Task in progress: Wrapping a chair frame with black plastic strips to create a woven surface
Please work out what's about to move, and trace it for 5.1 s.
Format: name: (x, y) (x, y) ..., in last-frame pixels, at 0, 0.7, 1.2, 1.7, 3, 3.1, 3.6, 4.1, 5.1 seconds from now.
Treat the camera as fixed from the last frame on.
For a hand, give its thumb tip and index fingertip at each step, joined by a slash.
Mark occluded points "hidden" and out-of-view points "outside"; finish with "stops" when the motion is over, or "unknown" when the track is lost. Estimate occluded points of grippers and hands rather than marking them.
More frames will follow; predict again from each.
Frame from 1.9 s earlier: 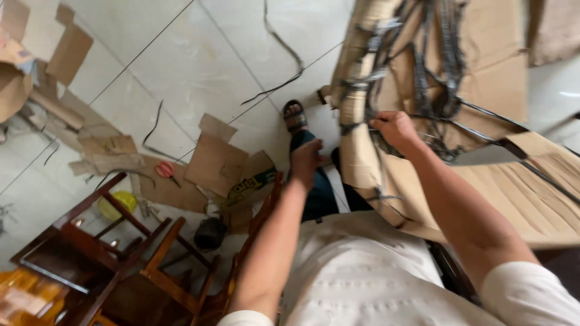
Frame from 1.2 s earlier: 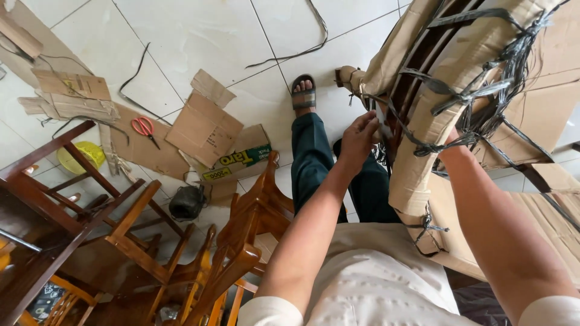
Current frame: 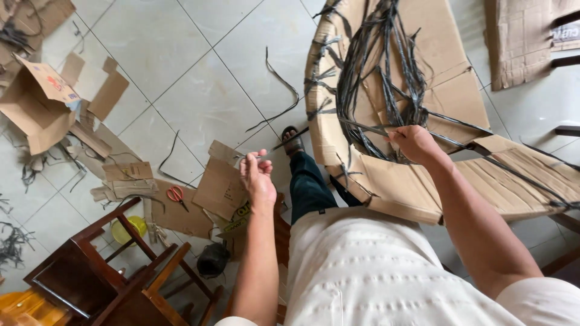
black plastic strip: (349, 124) (364, 161) (333, 153) (346, 140) (332, 135) (329, 133) (319, 132) (318, 133) (322, 136)
left hand: (248, 154)/(255, 154) (306, 144)/(313, 151) (322, 152)/(324, 156) (358, 142)/(353, 143) (329, 138)/(330, 145) (327, 137)/(327, 147) (320, 119)/(319, 128) (315, 117)/(314, 124) (313, 145)/(305, 147)
right hand: (390, 138)/(389, 142) (396, 170)/(396, 168) (346, 158)/(346, 156) (332, 150)/(327, 150) (331, 137)/(336, 123) (332, 136)/(335, 123) (322, 142)/(320, 131) (316, 144)/(312, 140) (330, 133)/(332, 130)

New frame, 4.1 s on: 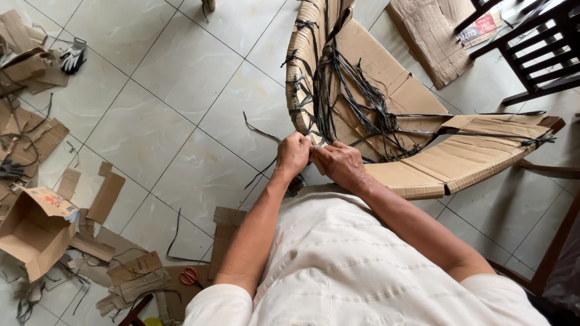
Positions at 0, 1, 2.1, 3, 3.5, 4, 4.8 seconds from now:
left hand: (306, 137)/(307, 145) (313, 159)/(307, 163) (324, 145)/(324, 145) (315, 139)/(315, 137) (315, 149)/(308, 130) (314, 149)/(315, 136) (318, 152)/(313, 152)
right hand: (315, 154)/(311, 152) (323, 144)/(324, 142) (343, 123)/(335, 123) (322, 149)/(319, 142) (322, 143)/(318, 139) (322, 148)/(321, 150) (321, 149)/(321, 150)

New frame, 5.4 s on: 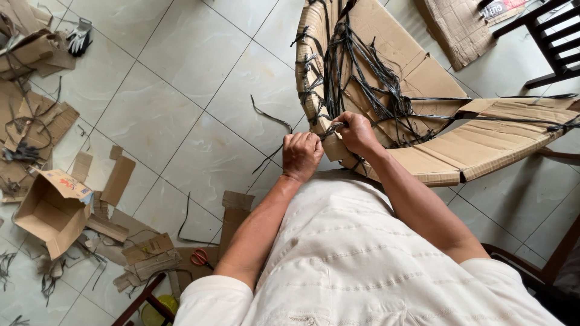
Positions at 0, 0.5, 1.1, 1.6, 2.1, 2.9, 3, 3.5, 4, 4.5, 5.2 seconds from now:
black plastic strip: (329, 132) (356, 150) stops
black plastic strip: hidden hidden hidden hidden (397, 131) (442, 105) (455, 104) (440, 154) (466, 154) (479, 145) (480, 150)
left hand: (317, 142)/(316, 144) (364, 144)/(358, 145) (373, 139)/(364, 143) (364, 140)/(359, 144) (362, 134)/(358, 141) (366, 138)/(360, 142) (366, 139)/(361, 142) (440, 141)/(434, 140) (387, 107)/(394, 115) (369, 92)/(379, 101) (405, 79)/(409, 92)
right hand: (334, 127)/(333, 123) (379, 153)/(375, 153) (387, 148)/(383, 152) (397, 145)/(394, 141) (391, 147)/(389, 145) (451, 107)/(446, 101) (466, 109)/(462, 103) (457, 161)/(451, 151) (551, 184)/(556, 176) outside (561, 210)/(568, 199)

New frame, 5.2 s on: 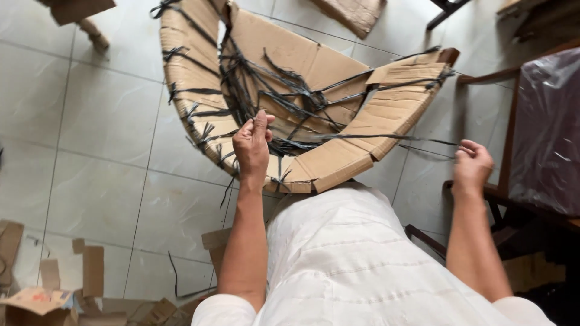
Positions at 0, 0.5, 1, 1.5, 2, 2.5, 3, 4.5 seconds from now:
black plastic strip: (367, 137) (337, 158) (349, 150) (456, 132) (486, 163) (513, 116) (531, 86) (536, 80)
left hand: (263, 114)/(275, 119) (339, 141)/(338, 154) (318, 141)/(316, 153) (392, 108)/(389, 117) (411, 109)/(388, 115) (518, 82)/(502, 95) (528, 85)/(527, 97) (547, 75)/(547, 72)
right hand: (461, 153)/(463, 141) (344, 168)/(337, 164) (386, 151)/(384, 152) (483, 148)/(480, 148) (496, 164)/(496, 169) (516, 119)/(512, 121) (561, 83)/(543, 76) (536, 84)/(522, 65)

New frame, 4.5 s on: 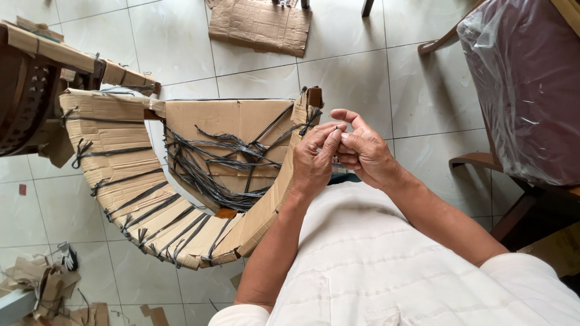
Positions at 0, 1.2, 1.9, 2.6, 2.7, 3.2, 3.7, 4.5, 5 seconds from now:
black plastic strip: (341, 132) (322, 148) (321, 154) (318, 165) (320, 168) (354, 163) (279, 158) (298, 144) (327, 144)
left hand: (340, 131)/(344, 124) (316, 136)/(323, 136) (293, 136)/(311, 136) (296, 162)/(298, 164) (300, 165)/(301, 166) (277, 164)/(281, 170) (287, 158)/(289, 157) (294, 133)/(297, 134) (262, 140)/(267, 141)
right hand: (342, 137)/(334, 115) (327, 147)/(325, 159) (331, 156)/(331, 166) (345, 167)/(343, 167) (347, 171)/(346, 171) (361, 173)/(361, 171) (316, 163)/(316, 164) (320, 163)/(319, 167) (349, 153)/(347, 160)

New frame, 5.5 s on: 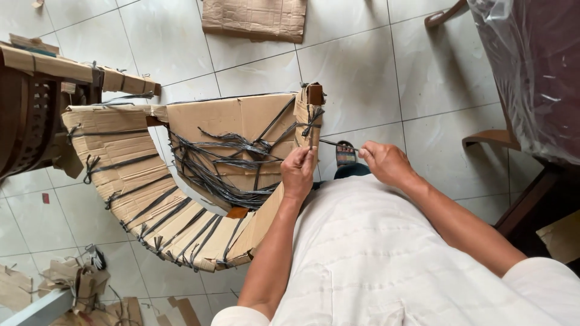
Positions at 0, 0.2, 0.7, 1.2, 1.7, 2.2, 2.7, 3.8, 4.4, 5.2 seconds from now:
black plastic strip: (328, 143) (324, 142) (321, 144) (327, 141) (321, 141) (317, 146) (311, 146) (311, 148) (314, 149) (310, 144)
left hand: (313, 150)/(317, 152) (319, 146)/(322, 148) (322, 147)/(325, 152) (317, 142)/(320, 144) (314, 140)/(313, 149) (311, 136)/(311, 147) (309, 132)/(305, 136) (308, 153)/(305, 157) (319, 154)/(310, 151) (300, 153)/(296, 152)
right hand: (362, 151)/(363, 158) (344, 154)/(349, 156) (320, 148)/(320, 132) (337, 142)/(339, 141) (326, 152)/(318, 130) (317, 151)/(318, 139) (318, 153)/(318, 155) (314, 144)/(313, 149) (315, 149)/(312, 153) (325, 140)/(326, 141)

